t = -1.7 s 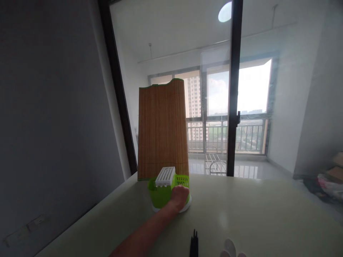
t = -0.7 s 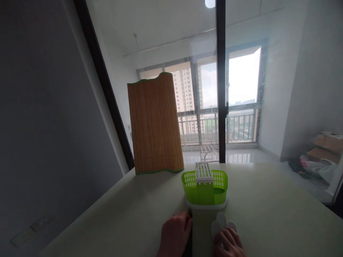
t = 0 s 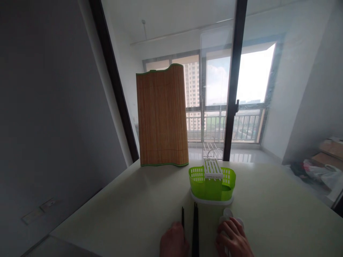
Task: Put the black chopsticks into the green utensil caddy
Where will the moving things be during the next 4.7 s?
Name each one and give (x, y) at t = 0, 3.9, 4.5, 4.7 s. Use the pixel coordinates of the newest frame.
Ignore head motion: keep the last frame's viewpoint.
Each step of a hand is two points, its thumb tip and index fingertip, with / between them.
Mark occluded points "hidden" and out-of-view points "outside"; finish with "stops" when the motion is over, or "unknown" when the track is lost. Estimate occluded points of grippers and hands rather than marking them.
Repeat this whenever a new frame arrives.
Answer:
pair of black chopsticks: (183, 220) (201, 167) stops
pair of black chopsticks: (195, 230) (188, 207) (184, 211) (182, 212)
left hand: (179, 238)/(181, 232) (182, 213)/(186, 215) unknown
right hand: (219, 238)/(219, 244) (211, 217)/(208, 220) (210, 220)/(205, 222) (204, 223)/(198, 221)

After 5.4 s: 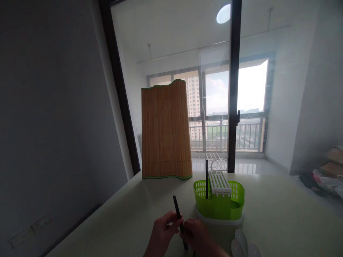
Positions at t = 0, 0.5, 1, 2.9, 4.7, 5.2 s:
pair of black chopsticks: (180, 222) (181, 172) (203, 179) (206, 180) stops
pair of black chopsticks: (203, 240) (203, 240) (203, 240) (201, 218) (204, 179) (202, 179)
left hand: (182, 219)/(183, 217) (183, 173)/(183, 171) (205, 174)/(203, 175) (201, 233)/(202, 231) (206, 178)/(202, 178) (201, 175)/(198, 176)
right hand: (185, 236)/(184, 238) (206, 218)/(201, 215) (222, 223)/(216, 222) (201, 253)/(194, 248) unknown

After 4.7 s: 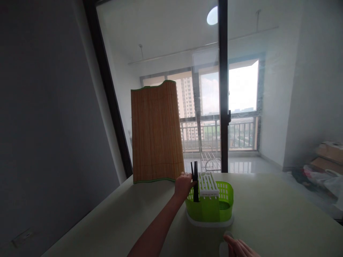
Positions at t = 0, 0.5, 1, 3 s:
left hand: (196, 180)/(192, 180) (191, 177)/(188, 179) (192, 175)/(190, 175) (189, 188)/(187, 185)

